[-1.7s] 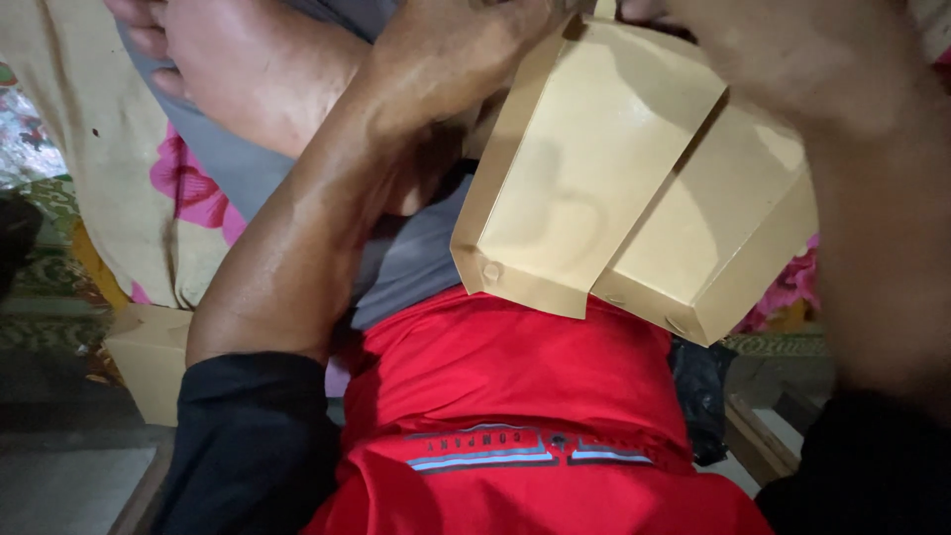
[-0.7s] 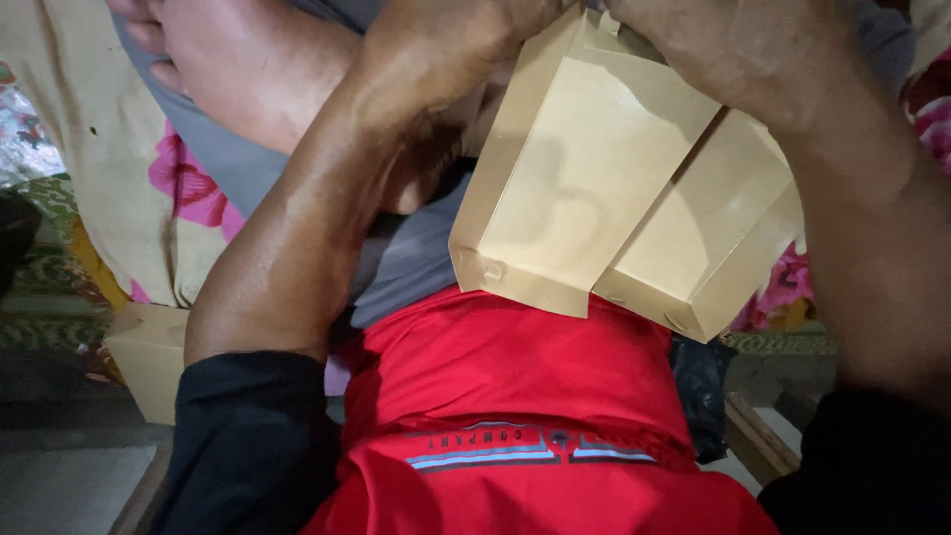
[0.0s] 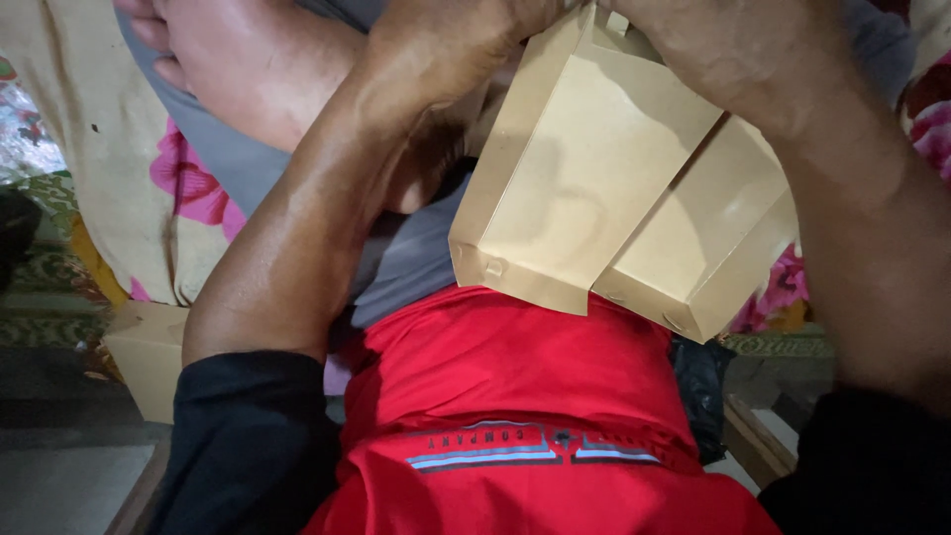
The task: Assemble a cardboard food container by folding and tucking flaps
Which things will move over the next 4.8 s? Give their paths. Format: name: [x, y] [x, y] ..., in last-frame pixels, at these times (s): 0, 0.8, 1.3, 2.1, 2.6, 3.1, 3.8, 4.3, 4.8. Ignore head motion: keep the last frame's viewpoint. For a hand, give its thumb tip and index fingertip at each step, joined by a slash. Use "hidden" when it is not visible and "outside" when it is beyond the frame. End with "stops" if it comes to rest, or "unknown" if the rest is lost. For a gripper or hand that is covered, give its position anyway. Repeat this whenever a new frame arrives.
left hand: [557, 6]/[516, 33] [542, 31]/[503, 40] [554, 24]/[503, 47] [554, 23]/[508, 35] [569, 6]/[529, 61] [573, 28]/[579, 35] [569, 24]/[576, 37] [566, 28]/[579, 35] [568, 32]/[589, 32]
right hand: [697, 95]/[704, 102] [625, 28]/[644, 37] unknown

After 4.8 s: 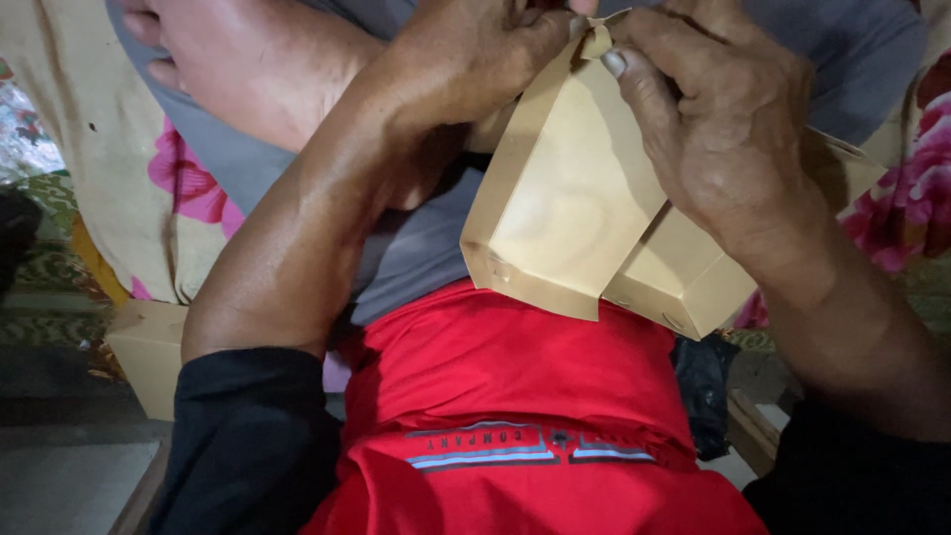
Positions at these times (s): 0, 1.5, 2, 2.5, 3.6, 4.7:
left hand: [569, 22]/[591, 22] [563, 19]/[552, 36] [558, 19]/[542, 51] [569, 13]/[558, 41] [566, 30]/[554, 55] [572, 30]/[560, 50]
right hand: [621, 43]/[590, 11] [608, 58]/[610, 35] [610, 56]/[605, 39] [605, 67]/[613, 37] [607, 74]/[613, 48] [617, 26]/[612, 36]

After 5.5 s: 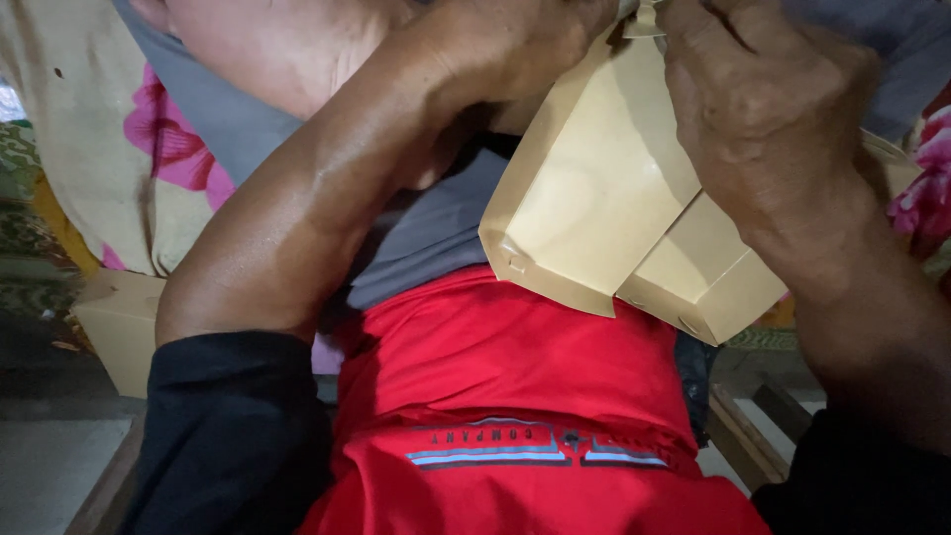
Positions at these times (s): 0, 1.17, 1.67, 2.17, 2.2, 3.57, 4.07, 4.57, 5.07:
brown cardboard clamshell container: [688, 196] [688, 195] [691, 194] [690, 195] [691, 196] [693, 196] [710, 204] stops
right hand: [676, 5]/[663, 3] [679, 9]/[656, 8] [684, 20]/[666, 6] [674, 21]/[666, 25] [674, 20]/[666, 20] [690, 16]/[697, 11] [727, 2]/[733, 2] [703, 8]/[719, 15] [694, 1]/[706, 0]

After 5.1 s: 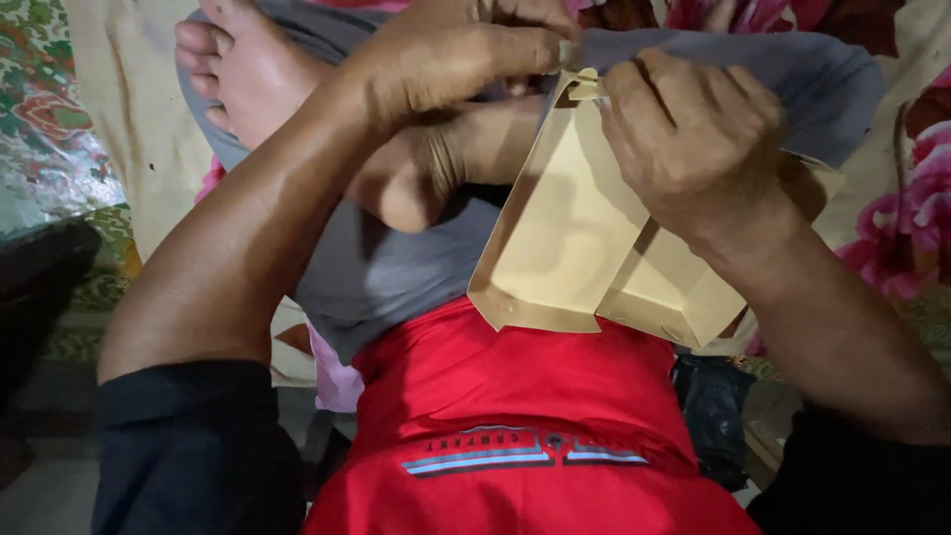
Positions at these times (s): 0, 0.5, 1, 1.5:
left hand: [564, 60]/[567, 79] [578, 75]/[575, 75] [573, 69]/[557, 83] [563, 72]/[558, 84]
right hand: [607, 74]/[617, 73] [606, 77]/[618, 70] [591, 78]/[603, 74] [638, 70]/[625, 111]

